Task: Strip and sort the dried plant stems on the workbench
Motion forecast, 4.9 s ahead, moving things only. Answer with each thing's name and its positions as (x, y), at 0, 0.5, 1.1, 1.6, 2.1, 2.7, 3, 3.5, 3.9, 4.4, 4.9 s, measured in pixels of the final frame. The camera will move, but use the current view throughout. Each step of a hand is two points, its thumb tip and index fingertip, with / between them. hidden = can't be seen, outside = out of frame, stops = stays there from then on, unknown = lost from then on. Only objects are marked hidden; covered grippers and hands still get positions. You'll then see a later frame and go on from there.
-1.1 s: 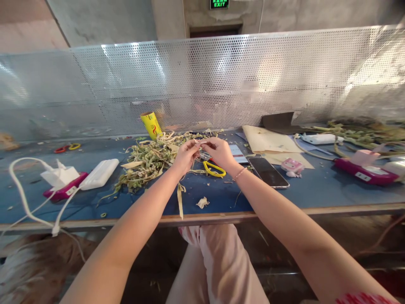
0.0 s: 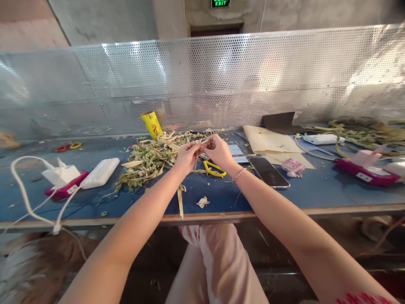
thin pale dried stem: (202, 145) (202, 146) (202, 149) (202, 151) (204, 150) (205, 148) (205, 148) (204, 148) (205, 147) (204, 147) (211, 144)
left hand: (202, 144)/(200, 147) (202, 146)/(201, 147) (203, 144)/(202, 146) (204, 144)/(200, 147) (204, 150)/(203, 148) (205, 150)/(204, 154) (202, 146)/(203, 150) (205, 153)/(205, 154) (203, 150)/(205, 151) (202, 147)/(204, 151) (186, 156)/(184, 158)
right hand: (201, 149)/(204, 145) (203, 145)/(202, 145) (205, 144)/(206, 146) (205, 145)/(205, 148) (212, 139)/(211, 141) (211, 140)/(210, 142) (212, 139)/(211, 141) (211, 139)/(211, 141) (210, 140)/(210, 141) (210, 141)/(210, 142) (218, 134)/(220, 137)

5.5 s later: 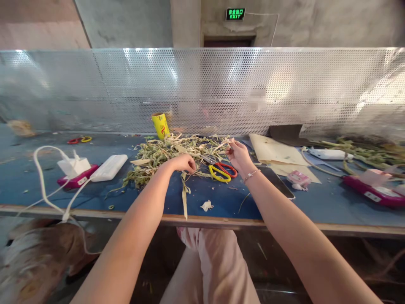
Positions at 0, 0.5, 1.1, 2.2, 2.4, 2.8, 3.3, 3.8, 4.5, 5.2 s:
flat dried leaf strip: (202, 174) (185, 132) hidden hidden hidden hidden hidden hidden hidden hidden
left hand: (194, 171)/(195, 170) (177, 140)/(180, 139) (198, 156)/(201, 155) (164, 144)/(167, 139) unknown

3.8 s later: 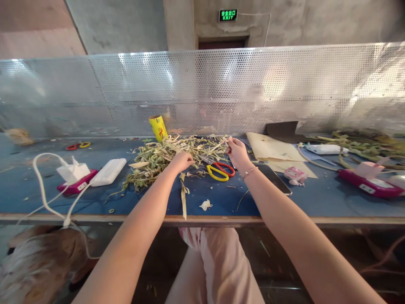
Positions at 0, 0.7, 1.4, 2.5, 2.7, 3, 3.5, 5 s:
thin pale dried stem: (220, 145) (219, 145) (218, 147) (216, 148) (216, 148) (216, 148) (216, 148) (210, 157)
left hand: (193, 162)/(193, 164) (172, 142)/(173, 146) unknown
right hand: (226, 138)/(228, 142) (224, 138)/(227, 142) (222, 139)/(226, 142) (222, 139)/(225, 144) (221, 139)/(225, 144) (221, 139)/(225, 144) (221, 139)/(225, 144) (216, 144)/(218, 147)

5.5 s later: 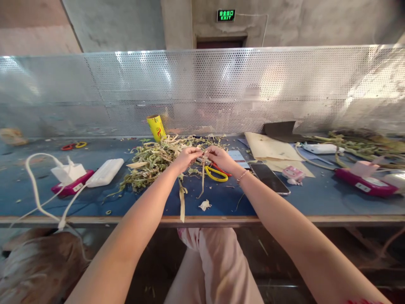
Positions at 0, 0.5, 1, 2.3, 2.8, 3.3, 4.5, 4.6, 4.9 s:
thin pale dried stem: (204, 169) (206, 170) (206, 169) (205, 169) (205, 169) (211, 173) stops

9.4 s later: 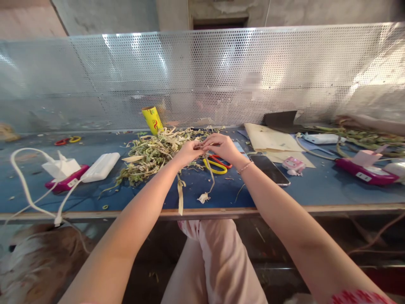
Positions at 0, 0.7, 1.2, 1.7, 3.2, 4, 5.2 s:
thin pale dried stem: (209, 165) (211, 160) (211, 159) (211, 160) (216, 151) (223, 149) (225, 150)
left hand: (207, 150)/(205, 150) (207, 143)/(199, 146) (206, 142)/(200, 144) (206, 144)/(203, 146) (203, 138)/(200, 142) (204, 144)/(197, 145) (207, 158)/(201, 157)
right hand: (203, 147)/(203, 149) (207, 139)/(206, 141) (206, 136)/(208, 139) (203, 140)/(203, 141) (206, 136)/(206, 138) (211, 130)/(211, 133) (208, 133)/(208, 135)

